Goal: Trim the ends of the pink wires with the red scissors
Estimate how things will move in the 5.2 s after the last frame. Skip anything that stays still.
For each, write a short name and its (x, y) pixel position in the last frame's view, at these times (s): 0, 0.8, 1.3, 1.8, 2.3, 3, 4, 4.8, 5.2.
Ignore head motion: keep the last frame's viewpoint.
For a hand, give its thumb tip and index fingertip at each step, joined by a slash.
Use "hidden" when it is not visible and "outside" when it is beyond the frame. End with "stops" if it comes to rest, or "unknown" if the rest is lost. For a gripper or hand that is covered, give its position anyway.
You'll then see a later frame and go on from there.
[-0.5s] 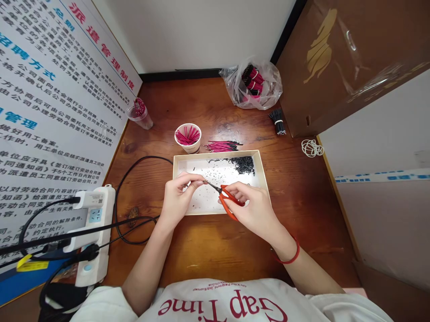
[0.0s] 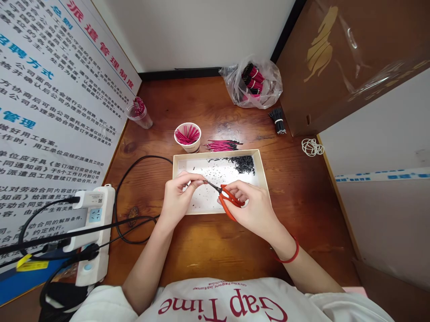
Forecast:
red-handled scissors: (224, 194) (225, 194) (225, 194) (224, 194) (225, 194) (225, 193) (225, 194) (231, 188) (235, 218)
pink wire with black tip: (203, 182) (202, 182) (203, 182) (202, 182) (203, 182) (202, 182) (202, 182) (196, 186) (205, 223)
pink wire with black tip: hidden hidden hidden hidden hidden hidden hidden (174, 184) (178, 198)
pink wire with black tip: hidden hidden hidden hidden hidden hidden hidden (173, 183) (176, 196)
left hand: (202, 180)/(207, 182) (202, 179)/(207, 182) (202, 179)/(207, 182) (202, 178)/(207, 183) (201, 178)/(207, 183) (201, 178)/(205, 185) (202, 178)/(206, 186) (202, 179)/(193, 181) (216, 196)/(202, 202)
right hand: (221, 198)/(223, 197) (222, 197)/(222, 197) (223, 196)/(223, 196) (221, 197)/(222, 196) (222, 197)/(222, 196) (222, 197)/(223, 195) (223, 196)/(222, 195) (224, 189)/(230, 188) (195, 227)/(222, 213)

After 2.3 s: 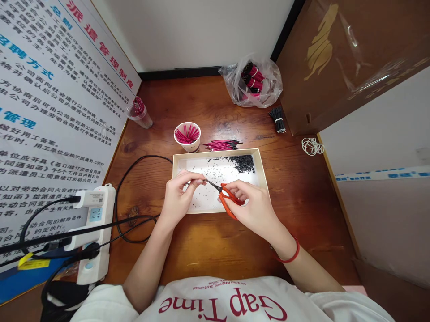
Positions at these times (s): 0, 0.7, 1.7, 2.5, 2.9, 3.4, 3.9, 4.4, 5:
red-handled scissors: (224, 193) (225, 193) (225, 193) (231, 187) (234, 217) (242, 226) (236, 217) (235, 191) (241, 133)
pink wire with black tip: (202, 182) (202, 181) (201, 181) (196, 185) (205, 221) (208, 233) (205, 224) (221, 193) (220, 161)
pink wire with black tip: hidden hidden hidden (174, 183) (178, 197) (177, 200) (176, 198) (186, 184) (195, 170)
pink wire with black tip: hidden hidden hidden (172, 182) (176, 195) (175, 198) (174, 196) (184, 183) (193, 170)
left hand: (201, 178)/(206, 182) (201, 178)/(205, 184) (201, 177)/(206, 185) (201, 179)/(193, 180) (215, 195)/(201, 201) (220, 204)/(200, 209) (218, 198)/(203, 203) (219, 194)/(217, 199) (203, 171)/(210, 173)
right hand: (221, 196)/(222, 195) (222, 196)/(222, 194) (222, 195)/(222, 194) (224, 188)/(230, 188) (194, 226)/(221, 212) (197, 235)/(225, 222) (200, 222)/(220, 212) (216, 196)/(235, 189) (234, 141)/(241, 134)

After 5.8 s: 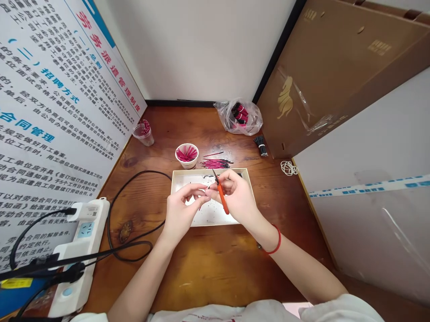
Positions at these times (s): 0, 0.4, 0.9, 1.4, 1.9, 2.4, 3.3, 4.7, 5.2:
red-handled scissors: (220, 191) (222, 204) stops
left hand: (209, 194)/(207, 189) (197, 189)/(200, 188) stops
right hand: (201, 191)/(219, 185) (216, 208)/(219, 201) (216, 208)/(215, 205) stops

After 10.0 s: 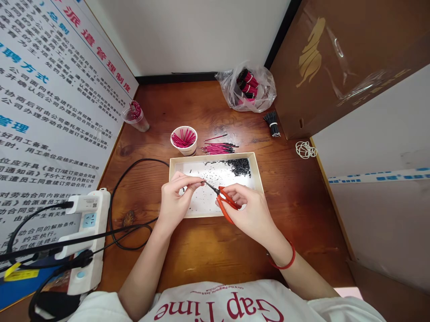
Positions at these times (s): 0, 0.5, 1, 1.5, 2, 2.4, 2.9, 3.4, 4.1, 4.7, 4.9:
red-handled scissors: (222, 198) (223, 197) (223, 197) (223, 197) (223, 197) (223, 198) (224, 198) (223, 198) (227, 185) (223, 189) (224, 192)
pink wire with black tip: (201, 182) (201, 183) (201, 183) (200, 183) (201, 183) (201, 184) (201, 184) (201, 183) (194, 176) (195, 178) (196, 179)
left hand: (199, 181)/(205, 182) (199, 182)/(206, 182) (198, 181)/(206, 183) (198, 181)/(207, 184) (199, 181)/(207, 184) (199, 181)/(206, 186) (199, 181)/(206, 186) (199, 181)/(205, 186) (195, 177)/(193, 177) (196, 179)/(196, 178) (196, 179)/(199, 179)
right hand: (219, 199)/(219, 197) (220, 199)/(219, 198) (221, 200)/(219, 198) (219, 200)/(220, 198) (220, 199)/(219, 197) (221, 199)/(219, 197) (220, 200)/(220, 198) (220, 200)/(219, 198) (229, 184)/(231, 183) (224, 192)/(223, 188) (223, 194)/(223, 189)

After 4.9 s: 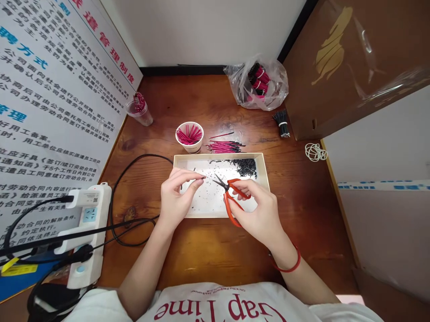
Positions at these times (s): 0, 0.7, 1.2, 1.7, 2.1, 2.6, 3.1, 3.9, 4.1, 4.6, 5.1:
red-handled scissors: (230, 193) (225, 196) (225, 196) (228, 196) (225, 197) (225, 197) (225, 197) (225, 197) (225, 198) (237, 187) (279, 189)
pink wire with black tip: (202, 179) (202, 179) (203, 178) (203, 179) (203, 180) (203, 180) (203, 180) (203, 180) (203, 180) (209, 209) (214, 242)
pink wire with black tip: hidden hidden hidden hidden hidden hidden hidden hidden hidden (183, 190) (165, 202)
left hand: (201, 179)/(205, 179) (203, 178)/(207, 178) (202, 179)/(207, 179) (202, 177)/(207, 180) (202, 177)/(208, 181) (202, 178)/(208, 182) (202, 178)/(208, 183) (202, 178)/(208, 182) (201, 178)/(208, 182) (218, 187)/(214, 189) (241, 215)/(225, 206)
right hand: (229, 195)/(229, 190) (224, 198)/(222, 197) (224, 198)/(222, 197) (227, 197)/(227, 198) (224, 199)/(224, 200) (224, 199)/(224, 200) (224, 199)/(224, 201) (224, 198)/(224, 200) (224, 199)/(224, 201) (215, 194)/(235, 184) unknown

